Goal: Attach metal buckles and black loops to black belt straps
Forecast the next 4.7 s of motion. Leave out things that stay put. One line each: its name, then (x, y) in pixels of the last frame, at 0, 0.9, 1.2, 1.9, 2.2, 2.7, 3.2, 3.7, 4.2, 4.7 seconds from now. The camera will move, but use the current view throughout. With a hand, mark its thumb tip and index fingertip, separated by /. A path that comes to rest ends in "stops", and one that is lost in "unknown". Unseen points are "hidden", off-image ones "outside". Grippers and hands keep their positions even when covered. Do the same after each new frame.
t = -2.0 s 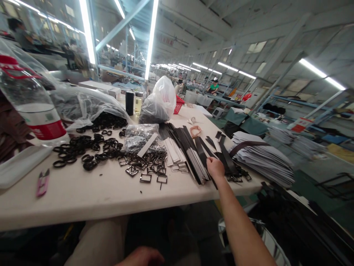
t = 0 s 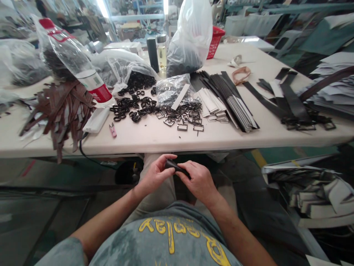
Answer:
black belt strap: (177, 167) (210, 152) (207, 154) (198, 154) (194, 149) (188, 145) (187, 155) (188, 159) stops
black belt loop: hidden hidden (135, 115) (142, 117) (142, 118) (169, 138) (175, 148) (180, 152) (182, 152) hidden
left hand: (175, 169)/(176, 158) (150, 127)/(151, 129) (137, 122)/(137, 120) (144, 120)/(142, 116) (145, 121)/(143, 116) (168, 139)/(166, 137) (179, 148)/(177, 148) (184, 156)/(184, 156) (182, 155)/(179, 157) (186, 156)/(185, 156)
right hand: (177, 170)/(177, 169) (208, 152)/(208, 151) (203, 153)/(203, 153) (195, 153)/(195, 152) (193, 147)/(193, 148) (187, 144)/(187, 145) (187, 155)/(186, 157) (188, 158)/(187, 158) (193, 162)/(193, 162) (190, 161)/(187, 158)

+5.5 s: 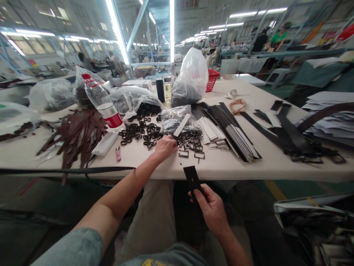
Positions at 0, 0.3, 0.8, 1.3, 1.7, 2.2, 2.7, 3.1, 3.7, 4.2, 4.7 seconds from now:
black belt strap: (194, 186) (194, 187) (194, 182) (190, 183) (195, 187) (197, 188) (199, 193) (197, 191) (187, 191) (191, 184) (190, 180)
metal buckle: (175, 144) (174, 143) (170, 153) (181, 190) (187, 198) (189, 197) (193, 204) (193, 206) (178, 170) (191, 189) (192, 188)
left hand: (176, 148)/(177, 149) (175, 145)/(175, 147) (169, 149)/(167, 153) (184, 183)/(183, 185) (186, 195)/(187, 201) (187, 192)/(187, 188) (191, 203)/(191, 194) (190, 197)/(191, 198) (177, 170)/(177, 172) (191, 188)/(185, 193) (192, 187)/(187, 183)
right hand: (195, 189)/(191, 193) (195, 190)/(192, 194) (195, 187)/(193, 192) (189, 190)/(186, 188) (196, 195)/(192, 194) (197, 196)/(192, 195) (201, 199)/(194, 198) (200, 195)/(193, 195) (192, 198)/(189, 205) (192, 194)/(188, 197) (190, 194)/(187, 198)

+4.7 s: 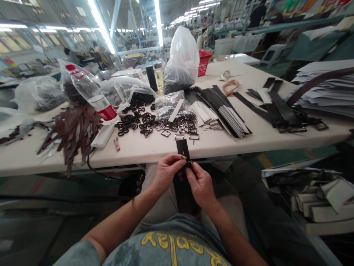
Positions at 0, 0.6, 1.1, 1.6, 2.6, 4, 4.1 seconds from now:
black belt strap: (185, 157) (182, 160) (184, 163) (178, 180) (176, 175) (191, 130) (193, 130)
metal buckle: (187, 163) (185, 165) (184, 163) (181, 169) (166, 173) (187, 158) (189, 158)
left hand: (186, 161)/(183, 160) (183, 158)/(180, 153) (170, 155)/(181, 161) (177, 177)/(184, 158) (164, 174)/(162, 176) (191, 162)/(191, 163) (192, 162)/(193, 163)
right hand: (186, 169)/(184, 173) (185, 168)/(184, 174) (184, 167)/(184, 175) (181, 172)/(181, 178) (183, 177)/(191, 184) (189, 156)/(182, 155) (189, 156)/(184, 154)

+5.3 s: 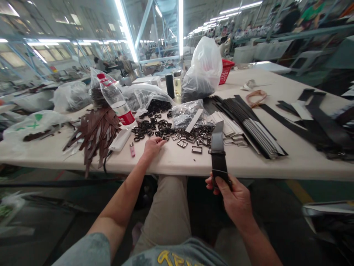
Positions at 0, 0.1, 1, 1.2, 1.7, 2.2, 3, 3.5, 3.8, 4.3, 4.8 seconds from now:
black belt strap: (218, 146) (216, 148) (217, 159) (217, 161) (213, 163) (209, 158) (218, 161) (206, 151) (197, 139) (206, 153) (199, 147)
black belt loop: (218, 153) (215, 152) (210, 162) (210, 163) (207, 167) (204, 165) (212, 164) (208, 168) (214, 178) (218, 184) hidden
metal buckle: (221, 182) (220, 179) (215, 189) (215, 190) (215, 195) (212, 194) (216, 192) hidden hidden hidden hidden
black belt loop: (164, 140) (166, 141) (207, 174) (211, 180) (214, 191) (210, 187) (217, 182) (218, 183) (222, 185) (225, 191) hidden
left hand: (166, 142)/(164, 145) (169, 140)/(168, 145) (206, 177)/(201, 171) (208, 182)/(203, 175) (208, 189)/(206, 185) (208, 187)/(207, 185) (212, 186)/(204, 184) (204, 161)/(210, 163) (213, 176)/(216, 173) (212, 184)/(216, 178) (214, 188)/(219, 175)
right hand: (216, 176)/(211, 177) (214, 176)/(209, 179) (207, 183)/(203, 185) (207, 185)/(203, 186) (204, 188)/(201, 190) (203, 190)/(198, 189) (213, 186)/(207, 189) (211, 185)/(211, 193) (212, 185)/(209, 188) (210, 186)/(206, 186) (216, 188)/(211, 188)

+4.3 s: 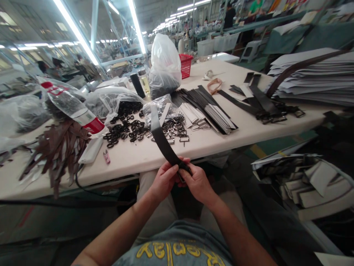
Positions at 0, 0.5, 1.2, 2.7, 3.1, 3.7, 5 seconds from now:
black belt strap: (161, 140) (153, 139) (246, 96) (237, 98) stops
black belt loop: (181, 165) hidden hidden (237, 112) stops
metal buckle: hidden hidden (245, 116) (237, 118) stops
black belt loop: (186, 168) hidden hidden (237, 115) stops
black belt strap: hidden hidden hidden (189, 161) (180, 183) (164, 180) (174, 173)
left hand: (177, 166)/(181, 161) (179, 169)/(185, 157) (194, 201)/(201, 196) (167, 140)/(187, 137) (138, 156)/(143, 156) (160, 179)/(160, 166) (168, 186)/(171, 191)
right hand: (177, 169)/(176, 170) (180, 169)/(179, 171) (239, 111)/(245, 106) (219, 191)/(211, 187) (222, 198)/(218, 202) (167, 187)/(166, 175) (179, 173)/(179, 175)

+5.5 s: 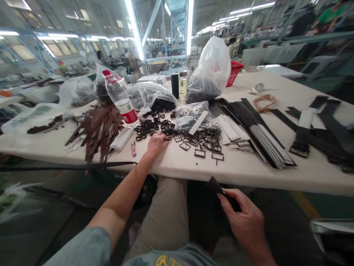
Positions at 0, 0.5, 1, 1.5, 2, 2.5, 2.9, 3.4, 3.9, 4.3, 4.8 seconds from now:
black belt strap: (224, 194) (214, 181) (213, 179) (211, 194) (207, 205) (210, 199) (209, 201) (198, 191) (201, 190) (200, 191) (203, 194)
black belt loop: (166, 138) (180, 149) (190, 162) (201, 180) (199, 197) (204, 190) (204, 194) (205, 196) hidden hidden hidden
left hand: (168, 142)/(169, 142) (180, 150)/(180, 153) (189, 161)/(188, 164) (202, 182)/(200, 172) (205, 188)/(203, 192) (206, 190)/(205, 179) (207, 201)/(206, 190) (202, 195)/(202, 186) (201, 189)/(199, 192) (190, 162)/(190, 165) (184, 159)/(184, 153)
right hand: (222, 194)/(222, 194) (214, 183)/(214, 184) (213, 180)/(213, 180) (210, 196)/(209, 197) (208, 207)/(208, 207) (210, 202)/(209, 202) (206, 202)/(205, 203) (205, 201)/(205, 202) (201, 198)/(198, 196) (202, 196)/(199, 202) (204, 198)/(201, 202)

